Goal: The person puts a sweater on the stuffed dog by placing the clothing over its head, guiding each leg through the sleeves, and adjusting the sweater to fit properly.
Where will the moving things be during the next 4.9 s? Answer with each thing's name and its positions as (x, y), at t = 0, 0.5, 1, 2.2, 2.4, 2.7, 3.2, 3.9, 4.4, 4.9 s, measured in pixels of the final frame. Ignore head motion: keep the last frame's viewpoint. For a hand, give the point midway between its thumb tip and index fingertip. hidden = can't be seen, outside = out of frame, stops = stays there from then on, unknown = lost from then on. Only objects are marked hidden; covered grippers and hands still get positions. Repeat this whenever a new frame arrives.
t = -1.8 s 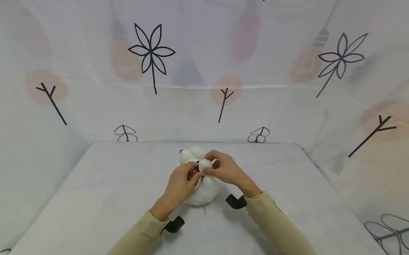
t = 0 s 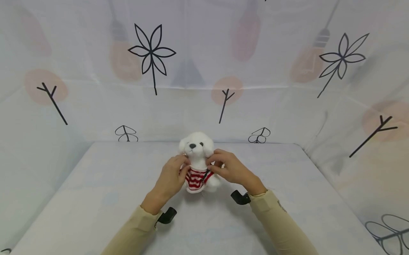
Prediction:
white stuffed dog: (198, 163) (199, 166) (201, 170) (196, 172) (195, 172) (195, 172) (194, 170) (192, 164) (190, 165) (188, 166)
red and white striped sweater: (197, 178) (199, 180) (203, 177) (196, 174) (194, 173) (194, 172) (193, 172) (192, 168) (190, 168) (189, 170)
left hand: (195, 167) (196, 165) (199, 167) (201, 173) (199, 173) (199, 173) (200, 168) (193, 165) (191, 164) (189, 168)
right hand: (213, 168) (213, 171) (216, 162) (209, 172) (209, 171) (210, 167) (207, 162) (204, 161) (201, 163) (198, 166)

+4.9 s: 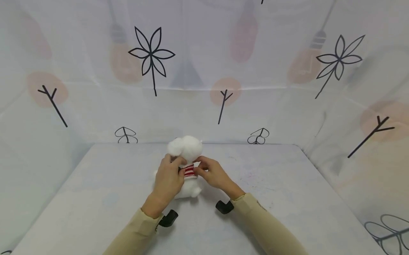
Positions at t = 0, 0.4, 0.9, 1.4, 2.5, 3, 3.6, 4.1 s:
left hand: (190, 169) (190, 167) (193, 168) (192, 167) (193, 188) (190, 193) (193, 191) (191, 195)
right hand: (198, 167) (202, 167) (206, 167) (208, 164) (210, 188) (215, 189) stops

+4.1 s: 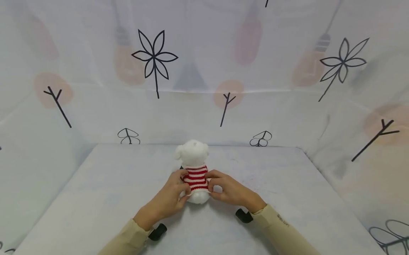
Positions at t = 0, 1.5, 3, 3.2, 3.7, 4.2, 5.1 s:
red and white striped sweater: (196, 178) (195, 177) (206, 172) (206, 172) (206, 171) (212, 172) (207, 180)
left hand: (193, 197) (195, 189) (191, 179) (186, 163) (192, 159) (197, 168) (199, 166)
right hand: (217, 194) (208, 193) (218, 169) (213, 168) (211, 167) (217, 164) (215, 164)

